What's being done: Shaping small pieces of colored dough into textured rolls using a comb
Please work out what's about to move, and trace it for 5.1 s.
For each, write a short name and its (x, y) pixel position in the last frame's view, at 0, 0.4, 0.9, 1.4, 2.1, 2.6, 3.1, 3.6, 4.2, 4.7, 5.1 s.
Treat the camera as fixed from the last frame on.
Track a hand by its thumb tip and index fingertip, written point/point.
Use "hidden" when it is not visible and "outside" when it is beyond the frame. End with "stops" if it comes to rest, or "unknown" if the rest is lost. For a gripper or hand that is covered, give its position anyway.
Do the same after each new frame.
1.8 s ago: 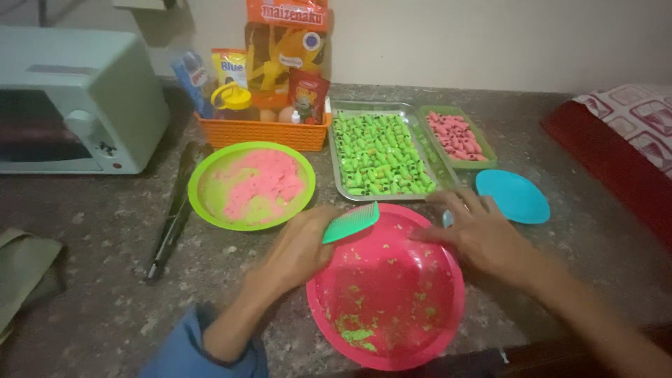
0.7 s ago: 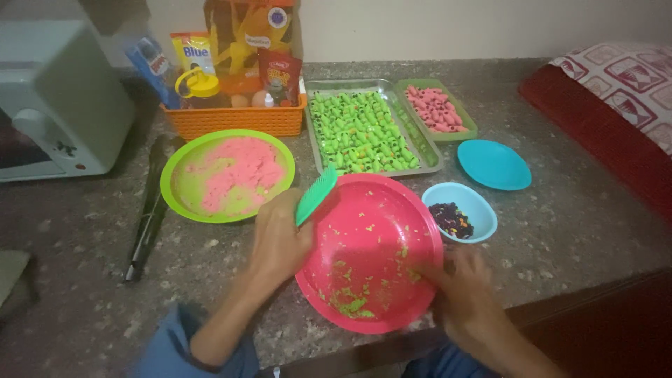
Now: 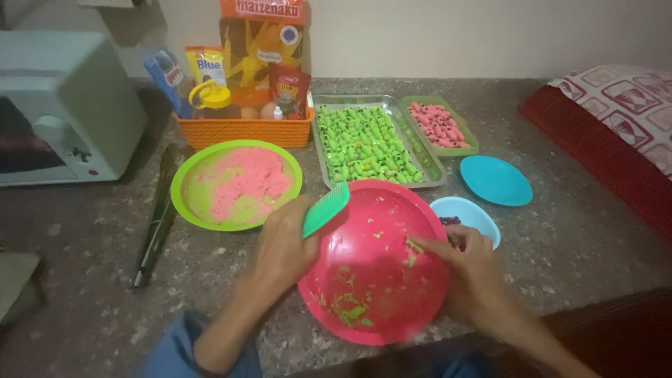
red plastic bowl: (375, 261) (373, 261) (375, 261) (376, 262) (373, 258) (377, 265) (371, 262) (368, 261) (363, 252) stops
left hand: (311, 227)/(317, 217) (309, 230)/(311, 223) (313, 231)/(314, 221) (314, 228)/(315, 221) (309, 229)/(316, 218) (307, 231)/(306, 227) (322, 223)/(312, 224) (324, 221)/(315, 218) (310, 219)/(304, 221) (299, 230)/(301, 224) (313, 218)/(306, 219)
right hand: (428, 281)/(414, 240) (411, 253)/(426, 250) (420, 292)/(444, 251) (384, 270)/(375, 273) (367, 242)/(343, 222) (354, 287)/(318, 278) (392, 262)/(396, 271) (402, 240)/(403, 239) (390, 268)/(392, 267) (445, 300)/(454, 299) (393, 307)/(402, 313)

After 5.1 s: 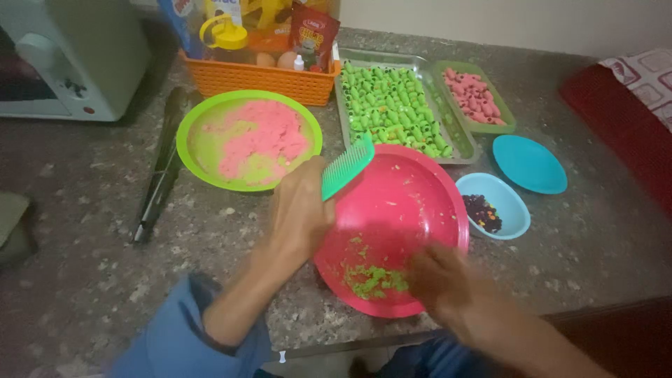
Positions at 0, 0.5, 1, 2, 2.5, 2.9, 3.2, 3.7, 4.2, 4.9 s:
red plastic bowl: (391, 231) (395, 237) (396, 244) (396, 234) (398, 233) (400, 233) (402, 227) (401, 232) stops
green plastic comb: (329, 184) (331, 190) (330, 193) (322, 198) (325, 197) (328, 197) (329, 194) (328, 197) stops
green dough scraps: (376, 280) (366, 276) (366, 278) (375, 262) (365, 269) (364, 272) (380, 257) (371, 267) (375, 269) (373, 279)
left hand: (339, 185)/(330, 184) (321, 203)/(327, 191) (326, 201)/(329, 192) (326, 208)/(327, 190) (326, 206)/(327, 195) (325, 206)/(330, 193) (327, 203)/(330, 196) (324, 208)/(328, 196) (323, 207)/(328, 198) (323, 209)/(324, 200)
right hand: (415, 288)/(424, 296) (394, 296)/(383, 263) (372, 261)/(387, 261) (375, 263)/(366, 266) (357, 270)/(350, 268) (361, 297)/(374, 277) (366, 267)/(369, 265) (366, 291)/(377, 268) (365, 263)/(365, 254) (380, 284)/(371, 269)

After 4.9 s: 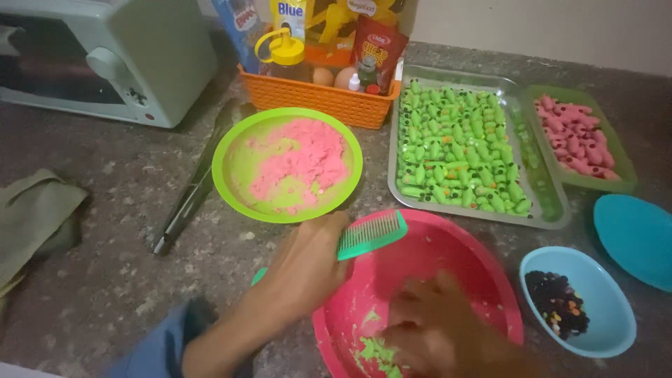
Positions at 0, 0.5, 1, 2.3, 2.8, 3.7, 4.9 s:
green dough scraps: (378, 355) (377, 350) (373, 355) (368, 345) (386, 341) (410, 336) (353, 348)
right hand: (390, 359)/(381, 338) (388, 363)/(373, 308) (379, 337)/(390, 329) (389, 350)/(374, 332) (364, 358)/(376, 357) (417, 338)/(402, 322) (355, 353)/(348, 351)

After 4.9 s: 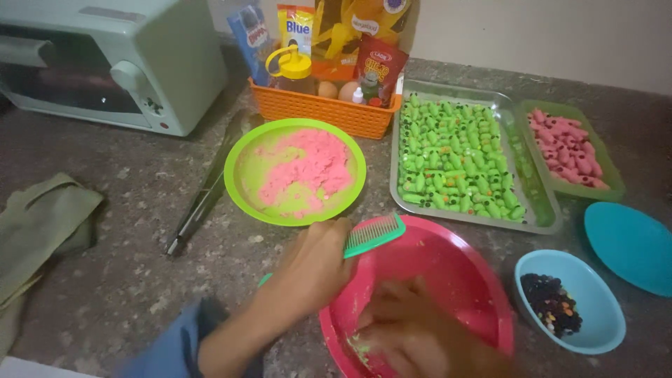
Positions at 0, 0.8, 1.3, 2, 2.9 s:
red plastic bowl: (416, 307) (428, 326) (439, 324) (440, 324) (435, 328)
green plastic comb: (344, 245) (346, 271) (340, 276) (355, 283) (370, 323)
green dough scraps: (360, 345) (388, 348) (383, 350) (424, 314) (438, 263)
left hand: (345, 253)/(342, 250) (375, 275)/(364, 234) (363, 281)/(372, 246) (367, 296)/(383, 249) (455, 207)/(493, 200)
right hand: (362, 350)/(355, 349) (402, 347)/(393, 347) (380, 350)/(388, 350) (423, 326)/(421, 326) (441, 273)/(455, 276)

